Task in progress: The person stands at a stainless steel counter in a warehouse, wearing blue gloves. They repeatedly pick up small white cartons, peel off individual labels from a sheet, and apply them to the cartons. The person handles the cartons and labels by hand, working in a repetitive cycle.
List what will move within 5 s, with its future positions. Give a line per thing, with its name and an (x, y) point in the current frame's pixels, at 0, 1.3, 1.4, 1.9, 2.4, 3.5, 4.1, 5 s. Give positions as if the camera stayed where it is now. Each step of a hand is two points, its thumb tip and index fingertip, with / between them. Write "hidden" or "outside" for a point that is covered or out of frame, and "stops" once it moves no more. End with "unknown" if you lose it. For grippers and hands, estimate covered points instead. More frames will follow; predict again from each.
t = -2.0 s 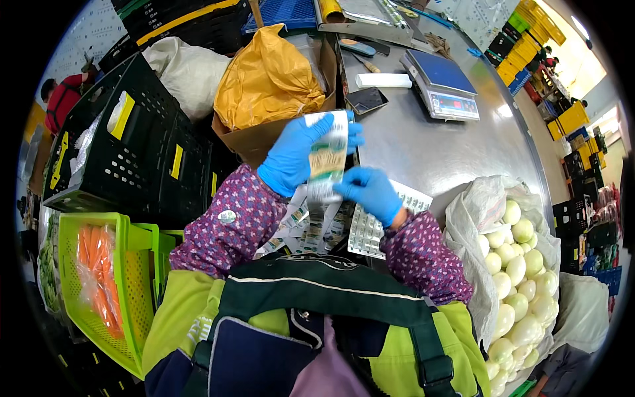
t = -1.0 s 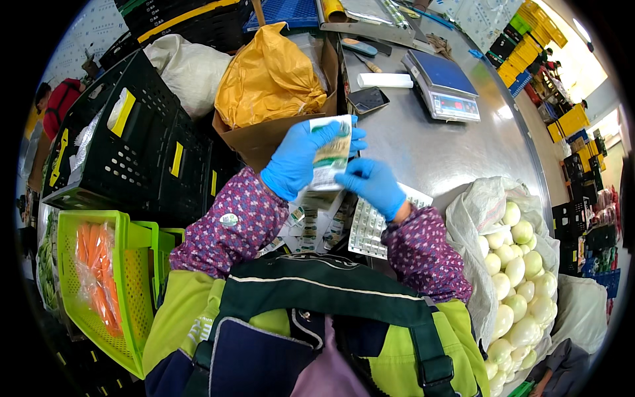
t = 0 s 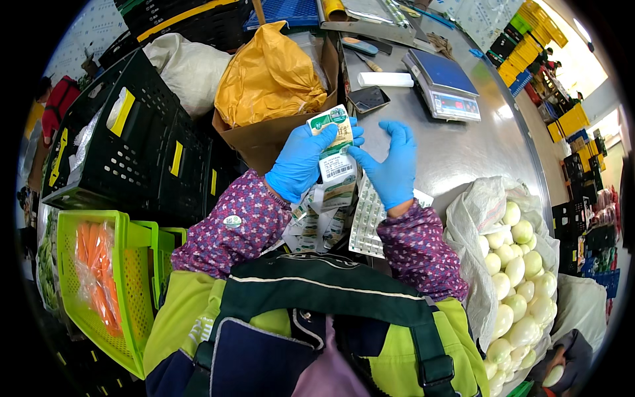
long strip of green and white product labels: (334, 157) (357, 166) (357, 166) (342, 177) (342, 168) (333, 154) (336, 158) (341, 161)
white sheet of small stickers: (375, 220) (384, 220) (384, 220) (380, 226) (380, 226) (380, 226) (380, 226) (388, 225)
left hand: (336, 123)/(349, 120) (372, 178)/(371, 167) (373, 174)/(372, 164) (352, 138)/(357, 133) (353, 133)/(360, 126) (338, 115)/(348, 108) (345, 123)/(357, 116) (360, 174)/(361, 155)
right hand: (365, 141)/(384, 125) (383, 179)/(384, 174) (384, 179)/(384, 176) (409, 167)/(411, 170) (367, 167)/(368, 167) (363, 165)/(370, 157) (365, 148)/(381, 139) (403, 211)/(406, 198)

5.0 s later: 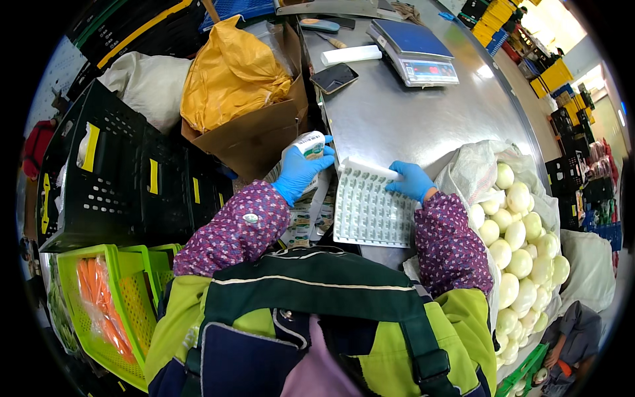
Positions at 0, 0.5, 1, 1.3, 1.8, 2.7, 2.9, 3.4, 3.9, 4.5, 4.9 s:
long strip of green and white product labels: (312, 148) (322, 143) (316, 143) (314, 147) (317, 150) (310, 158) (292, 142) (303, 151) (302, 152) (293, 148) (295, 153)
white sheet of small stickers: (374, 204) (361, 198) (361, 191) (361, 194) (363, 193) (361, 198) stops
left hand: (334, 158)/(332, 138) (342, 156)/(340, 149) (338, 157)/(338, 146) (334, 153)/(329, 149) (336, 156)/(331, 153) (315, 118)/(322, 116) (287, 90)/(296, 83) (309, 116)/(313, 104) (309, 129)/(311, 109) (291, 111)/(303, 101) (294, 118)/(306, 105)
right hand: (388, 188)/(389, 173) (388, 183)/(383, 164) (397, 171)/(399, 164) (399, 172)/(399, 169) (395, 168)/(389, 161) (416, 149)/(415, 148) (398, 139)/(396, 142) (328, 148)/(329, 146) (324, 146)/(340, 144) (320, 142)/(323, 127) (317, 137)/(329, 125)

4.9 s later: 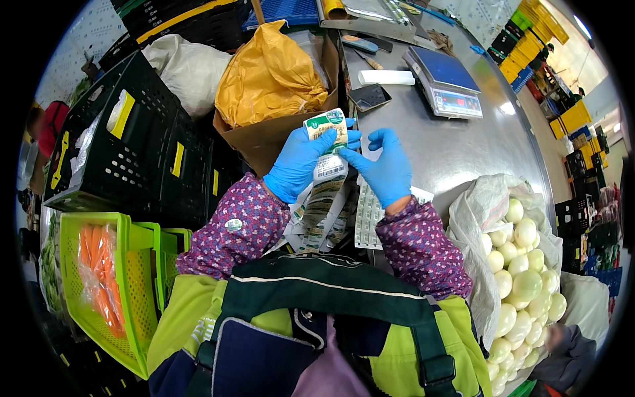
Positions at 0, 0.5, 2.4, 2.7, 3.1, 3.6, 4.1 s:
long strip of green and white product labels: (329, 161) (323, 157) (330, 162) (334, 143) (354, 164) stops
white sheet of small stickers: (376, 213) (376, 213) (376, 213) (376, 213) (391, 215) stops
left hand: (336, 128)/(346, 119) (328, 122)/(338, 112) (341, 124)/(350, 116) (353, 157)/(354, 138) (365, 183)/(364, 164) (364, 176)/(363, 165) (368, 176)/(364, 171)
right hand: (351, 150)/(364, 140) (350, 155)/(359, 138) (336, 182)/(343, 178) (403, 179)/(403, 168) (408, 194)/(409, 193) (409, 194)/(408, 191) (397, 182)/(395, 174)

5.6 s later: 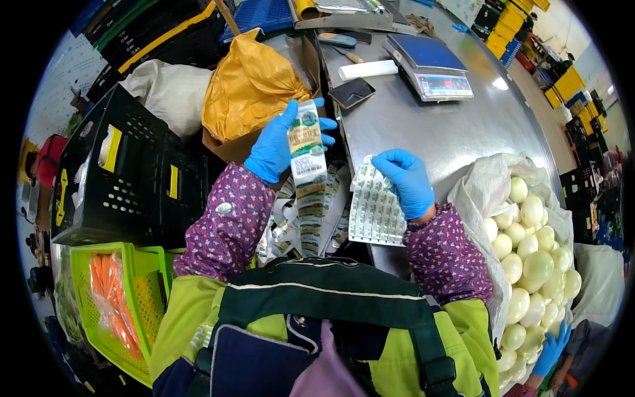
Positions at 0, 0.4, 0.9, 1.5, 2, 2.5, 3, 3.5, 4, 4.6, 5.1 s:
long strip of green and white product labels: (308, 159) (322, 148) (325, 162) (326, 166) (300, 160) (316, 164) (319, 167) (313, 161) (317, 165) (312, 158) (320, 164)
left hand: (295, 102)/(321, 105) (334, 151)/(345, 134) (346, 179)/(361, 144) (345, 187)/(362, 159) (285, 117)/(314, 108) (312, 140)/(330, 129) (311, 130)/(335, 126) (308, 131)/(324, 127) (314, 140)/(333, 132) (308, 128)/(320, 120) (317, 138)/(330, 133)
right hand: (378, 160)/(376, 163) (377, 152)/(375, 152) (362, 158)/(361, 155) (353, 176)/(353, 172) (333, 208)/(337, 205) (338, 156)/(342, 143) (331, 178)/(333, 170) (335, 151)/(336, 133) (341, 152)/(351, 139) (336, 156)/(339, 136) (337, 148)/(346, 132)

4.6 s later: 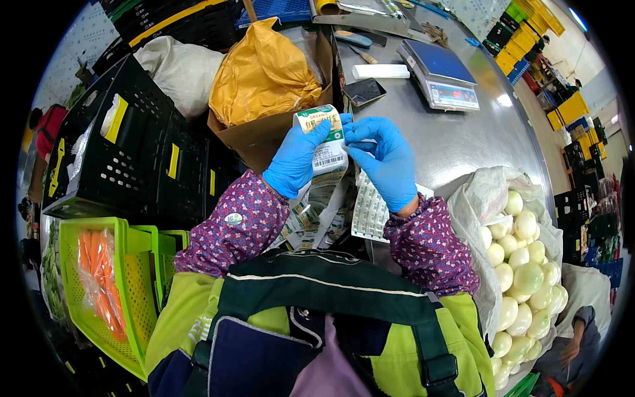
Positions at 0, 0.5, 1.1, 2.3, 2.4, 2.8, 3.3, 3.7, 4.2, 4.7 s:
long strip of green and white product labels: (325, 149) (333, 156) (325, 141) (341, 157) (332, 144) (328, 137) (339, 150) (337, 153) (328, 153) (331, 155)
left hand: (326, 118)/(337, 113) (334, 130)/(346, 127) (340, 135)/(341, 122) (351, 135)/(356, 131) (339, 118)/(346, 115) (329, 112)/(342, 109) (343, 131)/(354, 126) (338, 128)/(354, 125) (330, 118)/(345, 112) (334, 126)/(349, 120)
right hand: (350, 149)/(357, 130) (352, 142)/(363, 127) (381, 173)/(380, 164) (411, 162)/(414, 159) (412, 158)/(412, 158) (379, 159)/(378, 161) (356, 153)/(358, 152) (344, 170)/(348, 168) (350, 152)/(360, 142) (342, 162)/(351, 153)

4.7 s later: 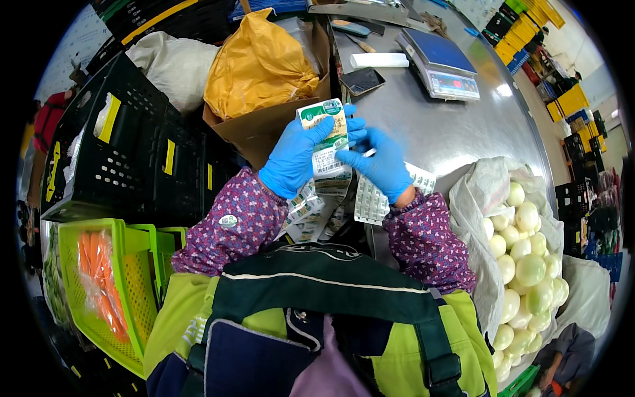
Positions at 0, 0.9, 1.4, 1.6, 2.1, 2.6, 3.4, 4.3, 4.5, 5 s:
long strip of green and white product labels: (328, 147) (348, 133) (341, 135) (340, 135) (340, 137) (343, 140) (338, 167) (338, 151) (339, 153) (322, 141)
white sheet of small stickers: (383, 197) (386, 185) (378, 183) (380, 178) (382, 184) (386, 183) (385, 190) stops
left hand: (331, 116)/(346, 110) (366, 160)/(366, 132) (354, 146)/(352, 142) (357, 149)/(356, 142) (360, 148)/(355, 146) (360, 151)/(356, 147) (354, 135)/(360, 140) (341, 112)/(353, 108) (344, 115)/(355, 109) (314, 89)/(332, 84)
right hand: (340, 153)/(349, 144) (402, 180)/(405, 177) (409, 181)/(412, 172) (412, 178)/(415, 170) (416, 180)/(415, 181) (413, 173)/(408, 165) (444, 161)/(439, 157) (360, 141)/(360, 136) (356, 139)/(357, 138) (342, 182)/(346, 181)

